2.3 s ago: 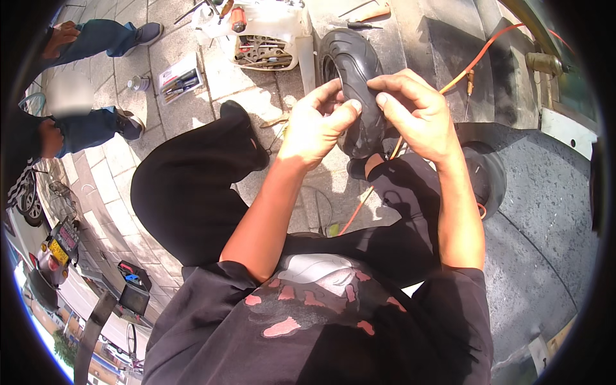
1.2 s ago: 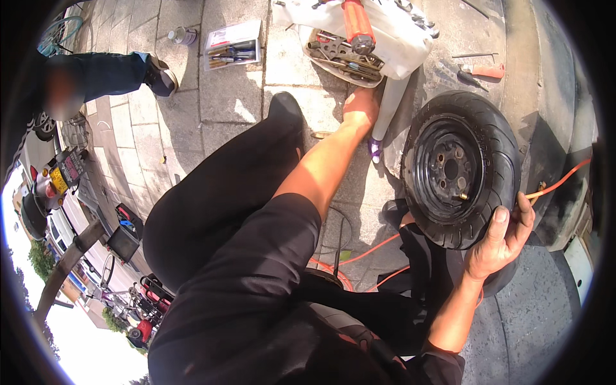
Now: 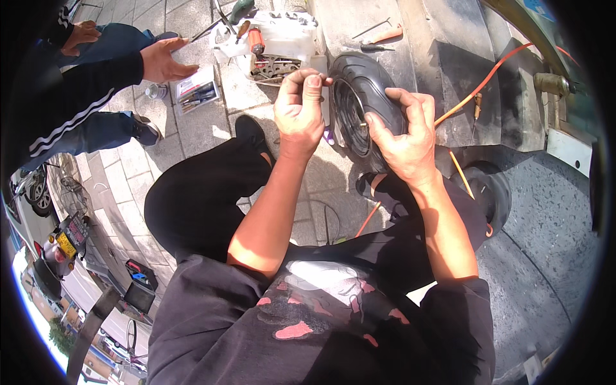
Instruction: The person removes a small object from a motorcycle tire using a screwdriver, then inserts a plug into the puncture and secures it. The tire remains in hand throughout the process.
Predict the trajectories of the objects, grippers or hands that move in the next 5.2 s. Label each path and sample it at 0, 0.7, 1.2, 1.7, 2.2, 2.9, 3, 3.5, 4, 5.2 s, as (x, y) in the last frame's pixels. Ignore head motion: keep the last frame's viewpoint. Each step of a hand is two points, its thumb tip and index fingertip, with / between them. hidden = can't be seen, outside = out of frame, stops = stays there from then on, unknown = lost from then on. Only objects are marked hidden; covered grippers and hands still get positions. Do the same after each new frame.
black motorcycle tire on rim: (364, 104) (360, 123) (362, 129) (361, 129) (367, 116) (367, 115) (367, 116) (366, 111) (363, 109) (366, 104)
small screw-in tire plug: (324, 78) (380, 80) (373, 89) (388, 93) (392, 111) (380, 92) (380, 91) (382, 111) (379, 114) (376, 114)
left hand: (313, 77)/(317, 73) (372, 80)/(376, 77) (364, 86)/(369, 84) (363, 99)/(381, 78) (371, 121)/(383, 94) (368, 99)/(370, 80) (369, 99)/(371, 80) (357, 95)/(376, 79) (360, 96)/(375, 80) (370, 120)/(367, 97)
right hand: (370, 120)/(389, 90) (382, 96)/(386, 87) (375, 104)/(379, 99) (390, 85)/(390, 80) (402, 106)/(398, 101) (385, 94)/(384, 88) (384, 96)/(385, 90) (392, 116)/(387, 108) (388, 117)/(383, 109) (385, 120)/(381, 109)

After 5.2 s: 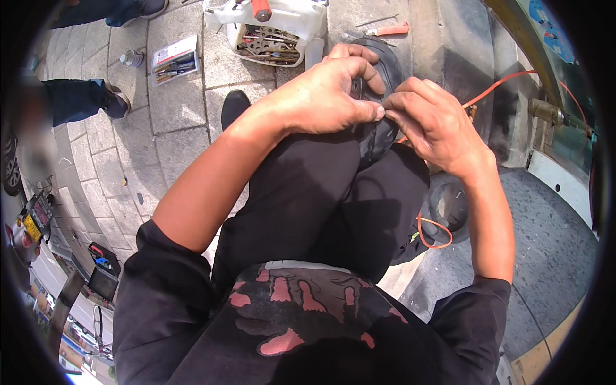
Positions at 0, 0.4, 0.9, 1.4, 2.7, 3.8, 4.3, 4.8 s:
yellow-handled screwdriver: hidden hidden hidden hidden (451, 100) (474, 124) (473, 127) (460, 120)
small screw-in tire plug: (384, 110) (381, 110) (379, 107) (372, 113) (367, 104) (381, 104) stops
left hand: (376, 115)/(375, 90) (376, 112)/(370, 95) (372, 112)/(367, 93) (369, 115)/(363, 95) (365, 105)/(358, 85) (382, 109)/(374, 89) (381, 109)/(375, 89) (378, 108)/(384, 94)
right hand: (393, 118)/(393, 106) (391, 116)/(393, 108) (392, 116)/(388, 107) (409, 59)/(412, 53) (450, 107)/(456, 95) (484, 133)/(492, 119) (478, 139)/(489, 118) (459, 133)/(471, 105)

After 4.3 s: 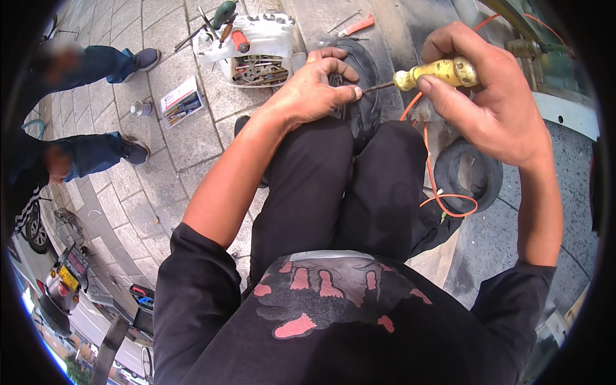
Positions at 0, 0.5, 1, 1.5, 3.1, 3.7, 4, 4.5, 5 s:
black motorcycle tire on rim: (358, 92) (358, 92) (358, 92) (361, 92) (357, 119) (355, 118) (359, 125) (357, 113) (358, 117)
yellow-handled screwdriver: (424, 76) (402, 73) (406, 69) (414, 63) (354, 51) (369, 53) (397, 77) (405, 60) (418, 67)
left hand: (361, 95)/(353, 81) (359, 95)/(361, 82) (362, 100)/(361, 84) (359, 101)/(360, 86) (339, 86)/(340, 79) (336, 89)/(340, 79) (337, 93)/(342, 79) (340, 94)/(335, 81) (346, 98)/(336, 84)
right hand: (431, 85)/(434, 63) (406, 83)/(406, 58) (411, 84)/(424, 62) (418, 73)/(429, 54) (399, 103)/(407, 88) (414, 100)/(409, 82) (437, 106)/(431, 95) (439, 88)/(428, 73) (452, 92)/(443, 77)

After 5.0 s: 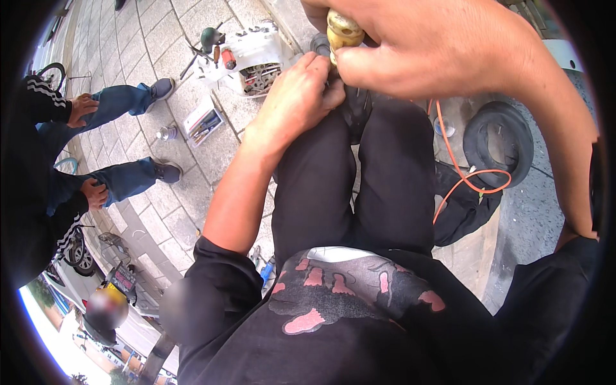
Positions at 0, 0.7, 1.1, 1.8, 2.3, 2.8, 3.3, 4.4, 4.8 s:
black motorcycle tire on rim: (354, 104) (359, 117) (362, 119) (357, 123) (354, 118) (352, 124) (346, 125) (354, 112) (356, 103)
yellow-handled screwdriver: (341, 37) (300, 49) hidden hidden hidden hidden hidden (279, 62) (298, 63)
left hand: (337, 88)/(325, 76) (341, 94)/(348, 71) (347, 90)/(345, 67) (336, 87)/(344, 70) (315, 86)/(334, 75) (314, 85)/(324, 71) (304, 87)/(308, 77) (340, 87)/(342, 63) (342, 83)/(344, 71)
right hand: (377, 46)/(384, 36) (350, 69)/(368, 63) (338, 69)/(369, 81) (336, 78)/(349, 75) (302, 74)/(314, 68) (307, 76)/(318, 69) (333, 87)/(336, 76) (326, 83)/(327, 66) (324, 68)/(329, 53)

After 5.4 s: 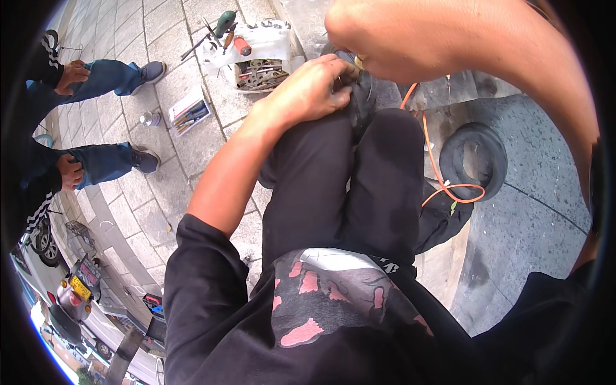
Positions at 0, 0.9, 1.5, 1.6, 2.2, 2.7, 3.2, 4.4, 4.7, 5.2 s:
black motorcycle tire on rim: (358, 94) (359, 85) (354, 78) (354, 78) (349, 81) (351, 77) (351, 81) (357, 83) stops
yellow-handled screwdriver: (359, 63) (386, 56) (387, 68) (388, 68) (395, 70) (388, 67) (394, 69) (407, 65) (404, 70) (390, 71)
left hand: (347, 91)/(352, 75) (369, 88)/(366, 77) (372, 99)/(370, 77) (374, 100)/(371, 78) (375, 97)/(371, 80) (366, 87)/(368, 79) (379, 91)/(373, 83) (364, 89)/(361, 80) stops
right hand: (392, 59)/(404, 49) (392, 58)/(393, 43) (415, 56)/(402, 47) (416, 56)/(405, 46) (402, 65)/(416, 60) (419, 64)/(402, 51) (399, 64)/(411, 62) (418, 63)/(424, 58) (425, 80)/(424, 66) (426, 102)/(413, 95)

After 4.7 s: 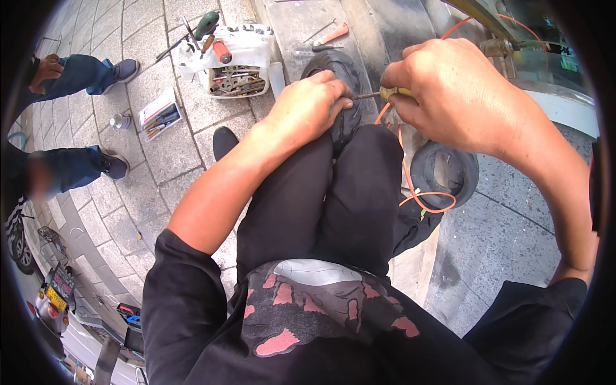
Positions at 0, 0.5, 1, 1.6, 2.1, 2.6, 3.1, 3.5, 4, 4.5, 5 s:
yellow-handled screwdriver: (393, 92) (378, 93) (363, 94) (381, 84) (409, 93) (409, 96) (397, 95) (377, 90) (379, 85) (384, 83) (395, 76)
left hand: (346, 105)/(343, 95) (349, 102)/(342, 96) (351, 101)/(346, 94) (344, 104)/(346, 96) (346, 102)/(343, 92) (342, 102)/(342, 92) (345, 102)/(346, 91) (348, 99)/(346, 91) (349, 104)/(349, 90) (351, 99)/(350, 94) (359, 98)/(354, 92)
right hand: (413, 104)/(413, 89) (413, 127)/(400, 119) (405, 102)/(398, 96) (394, 80)/(401, 72) (423, 100)/(417, 85) (423, 102)/(416, 89) (419, 107)/(415, 93) (412, 112)/(402, 100) (402, 83)/(404, 78) (394, 74)/(403, 73) (417, 80)/(413, 67)

